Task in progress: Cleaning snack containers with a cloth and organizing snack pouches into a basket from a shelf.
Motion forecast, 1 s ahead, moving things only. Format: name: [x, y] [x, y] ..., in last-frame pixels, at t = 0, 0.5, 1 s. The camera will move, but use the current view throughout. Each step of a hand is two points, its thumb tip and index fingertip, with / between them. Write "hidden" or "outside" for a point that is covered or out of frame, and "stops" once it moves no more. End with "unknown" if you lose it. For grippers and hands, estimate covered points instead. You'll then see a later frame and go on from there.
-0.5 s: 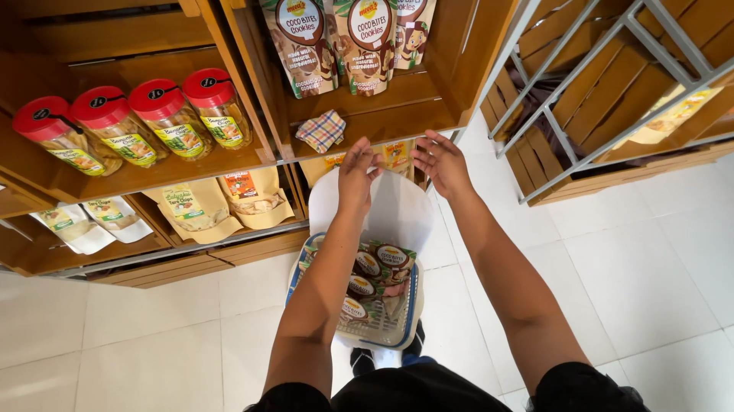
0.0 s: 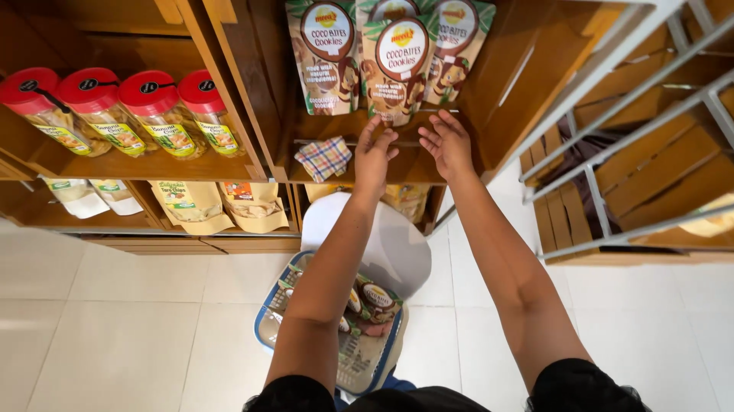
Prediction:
Coco Bites cookie pouch: [398, 66] [410, 73] [413, 105]
left hand: [388, 133]/[376, 117] [401, 101]/[390, 90] [385, 119]/[383, 112]
right hand: [438, 123]/[441, 113] [434, 102]/[443, 86] [437, 111]/[435, 111]

